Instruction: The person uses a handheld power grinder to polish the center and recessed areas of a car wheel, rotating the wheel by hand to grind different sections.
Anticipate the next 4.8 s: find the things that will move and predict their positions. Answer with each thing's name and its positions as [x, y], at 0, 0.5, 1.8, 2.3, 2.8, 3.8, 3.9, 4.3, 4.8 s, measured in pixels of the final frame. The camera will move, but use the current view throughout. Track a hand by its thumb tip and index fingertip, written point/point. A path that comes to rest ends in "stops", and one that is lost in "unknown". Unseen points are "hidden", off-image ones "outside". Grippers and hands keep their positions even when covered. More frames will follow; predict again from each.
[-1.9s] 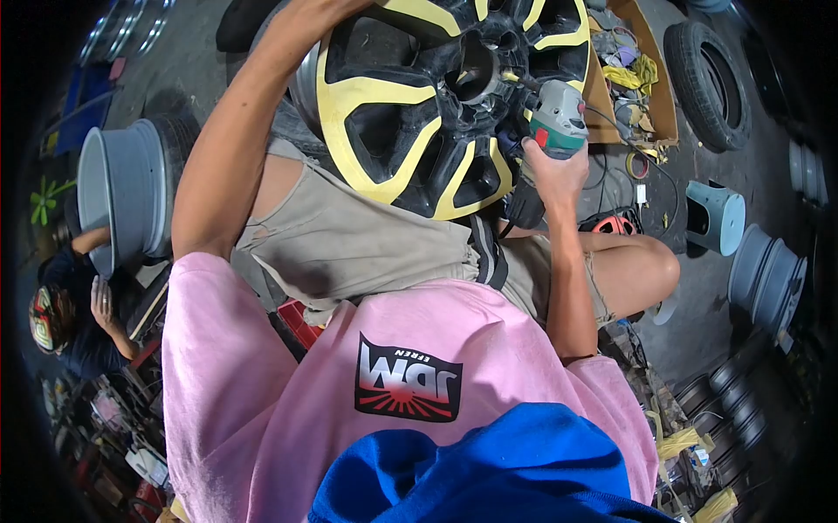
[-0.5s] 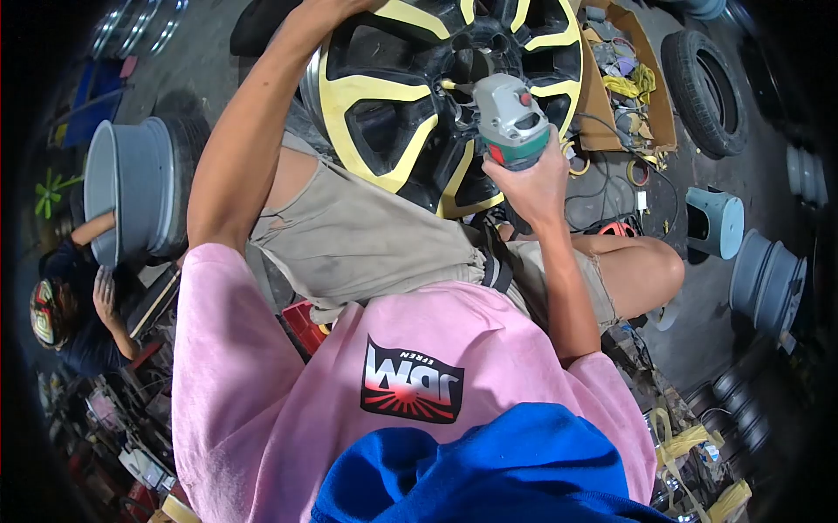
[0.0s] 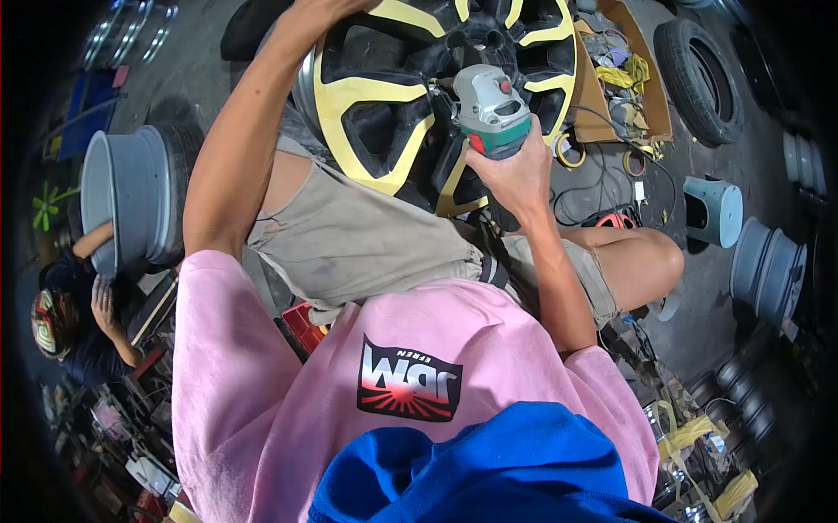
green and gray power grinder: [499, 131] [504, 133] [513, 93] [519, 98] [518, 100] [509, 96] [508, 96] [517, 109] [539, 113]
right hand: [469, 149]/[507, 122] [474, 150]/[512, 119] [483, 110]/[530, 85] [486, 112]/[533, 90] [489, 112]/[535, 91] [481, 110]/[526, 91] [480, 111]/[525, 92] [487, 122]/[530, 98] [506, 121]/[547, 100]

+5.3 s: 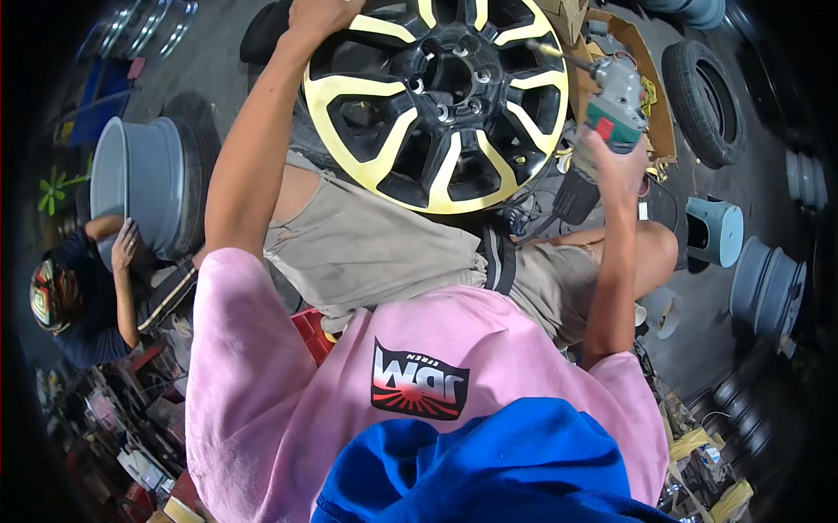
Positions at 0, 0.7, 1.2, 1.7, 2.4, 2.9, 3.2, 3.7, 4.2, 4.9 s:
green and gray power grinder: [606, 139] [639, 124] [656, 138] [645, 110] [636, 83] [619, 78] [592, 84] [538, 69] [511, 56] [514, 59]
left hand: outside [528, 384]/[576, 366] [474, 469]/[497, 461] outside outside/[579, 516] outside/[537, 514] [535, 262]/[548, 238] [544, 74]/[527, 72] [518, 58]/[509, 64] [523, 65]/[513, 65]
right hand: [583, 129]/[609, 115] [629, 108]/[644, 103] [641, 127]/[658, 113] [633, 101]/[648, 88] [619, 76]/[630, 67] [603, 76]/[615, 66] [566, 93]/[584, 67] [516, 80]/[541, 59] [497, 69]/[526, 54] [499, 72]/[526, 56]

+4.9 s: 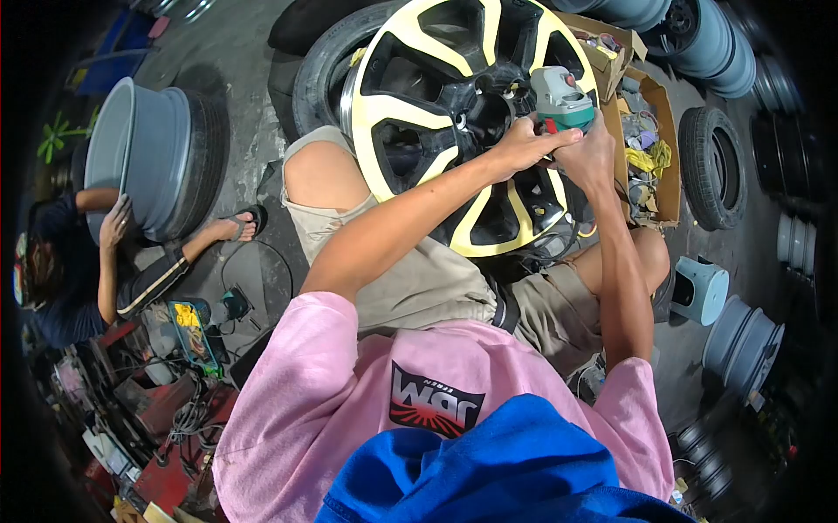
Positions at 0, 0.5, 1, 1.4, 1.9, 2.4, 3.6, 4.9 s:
green and gray power grinder: [567, 122] [570, 119] [570, 121] [566, 120] [570, 123] [581, 133] [559, 114] [588, 145]
left hand: [580, 135]/[561, 124] [582, 130]/[569, 124] [584, 136]/[567, 130] [577, 132]/[568, 128] [586, 139]/[571, 132] [594, 150]/[578, 136] [577, 128]/[567, 121] [596, 158]/[580, 136]
right hand: [550, 131]/[577, 119] [555, 128]/[579, 115] [553, 130]/[579, 119] [547, 130]/[578, 119] [556, 135]/[583, 119] [562, 140]/[582, 118] [542, 125]/[576, 114] [566, 144]/[585, 127]

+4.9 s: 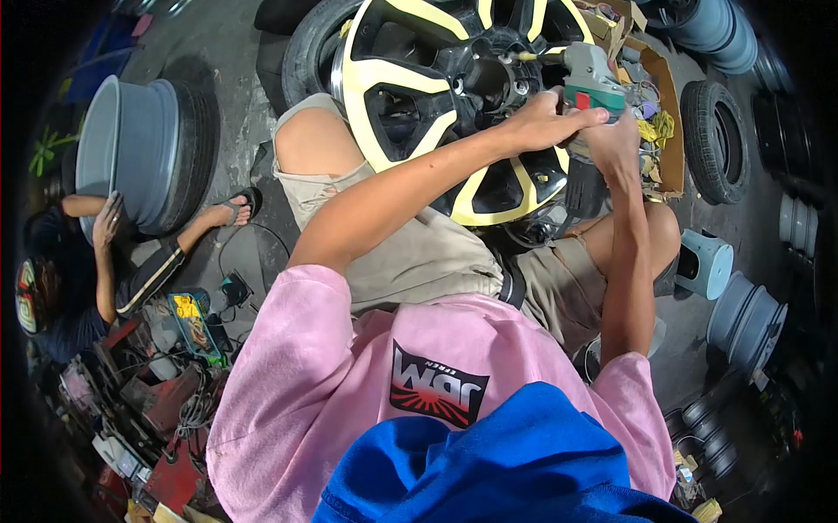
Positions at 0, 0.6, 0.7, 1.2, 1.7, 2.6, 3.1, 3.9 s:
green and gray power grinder: [593, 109] [563, 86] [562, 84] [564, 88] [567, 88] [558, 90] [530, 76] [564, 101]
left hand: [603, 120]/[584, 100] [583, 97]/[566, 94] [582, 97]/[567, 93] [581, 101]/[566, 97] [583, 102]/[570, 95] [578, 109]/[559, 87] [547, 86]/[537, 81] [574, 119]/[556, 99]
right hand: [570, 107]/[588, 91] [544, 93]/[577, 88] [542, 94]/[575, 88] [540, 96]/[577, 89] [545, 96]/[580, 89] [536, 102]/[570, 83] [510, 89]/[546, 74] [540, 109]/[567, 87]

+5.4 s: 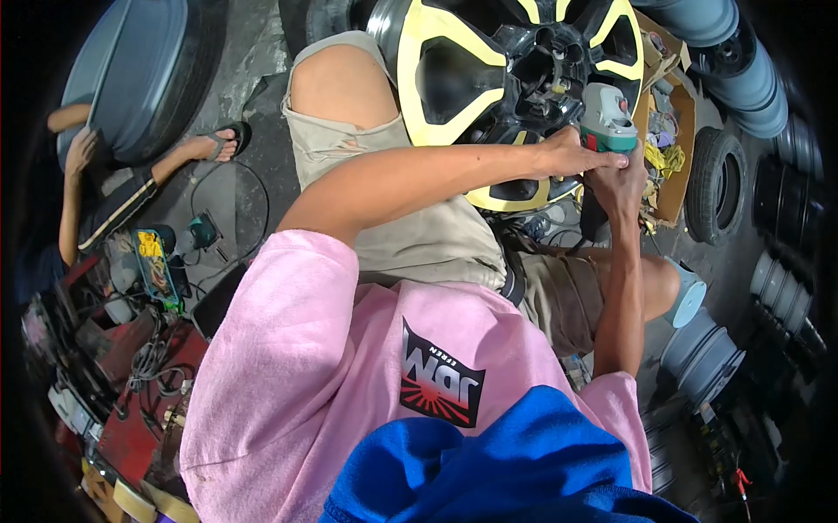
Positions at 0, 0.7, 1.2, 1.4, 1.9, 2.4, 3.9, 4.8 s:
green and gray power grinder: [608, 145] [610, 149] [612, 136] [612, 129] [612, 125] [612, 123] [598, 153] [607, 139]
left hand: [627, 166]/[614, 149] [626, 177]/[615, 148] [630, 157]/[620, 138] [629, 153]/[619, 132] [630, 148]/[620, 122] [628, 147]/[621, 125] [618, 171]/[612, 145] [625, 160]/[616, 136]
right hand: [585, 150]/[617, 137] [588, 152]/[617, 130] [591, 138]/[618, 123] [592, 134]/[620, 122] [590, 130]/[622, 121] [587, 128]/[620, 119] [580, 158]/[599, 139] [584, 148]/[614, 135]

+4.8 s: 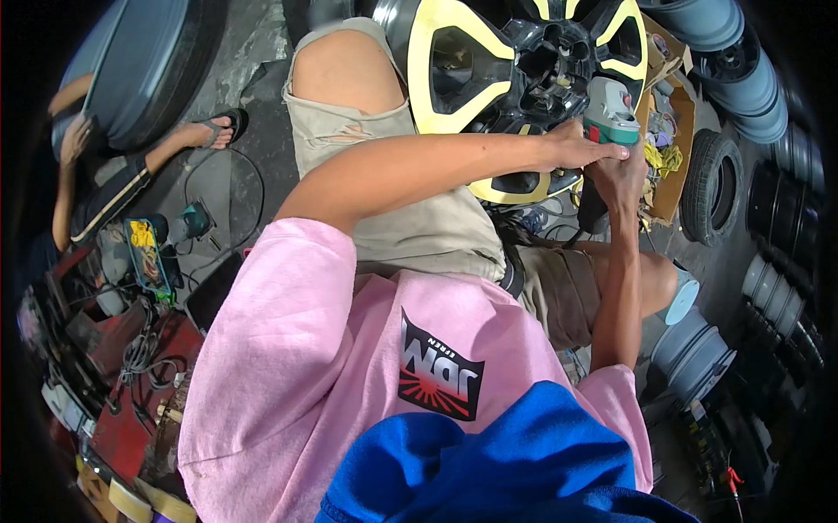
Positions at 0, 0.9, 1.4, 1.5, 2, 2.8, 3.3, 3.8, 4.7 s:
black and yellow alloy wheel: [543, 64] [543, 64] [543, 64] [543, 64] [542, 65] [607, 103] [566, 83] [549, 79] [601, 98]
green and gray power grinder: [610, 136] [629, 156] [672, 181] [675, 180] [685, 162] [698, 206] [696, 234] [690, 263] [700, 243]
left hand: [629, 158]/[619, 134] [638, 184]/[615, 146] [554, 226]/[530, 218] [529, 216]/[508, 224] [463, 156]/[440, 153] [512, 220]/[489, 206] [508, 166]/[486, 120] [474, 159]/[469, 103] [594, 161]/[586, 136]
right hand: [588, 144]/[617, 133] [611, 149]/[638, 134] [665, 165]/[676, 160] [673, 167]/[681, 161] [674, 150]/[680, 151] [707, 191]/[707, 185] [714, 218]/[718, 216] [713, 247]/[714, 241] [709, 230]/[708, 224]

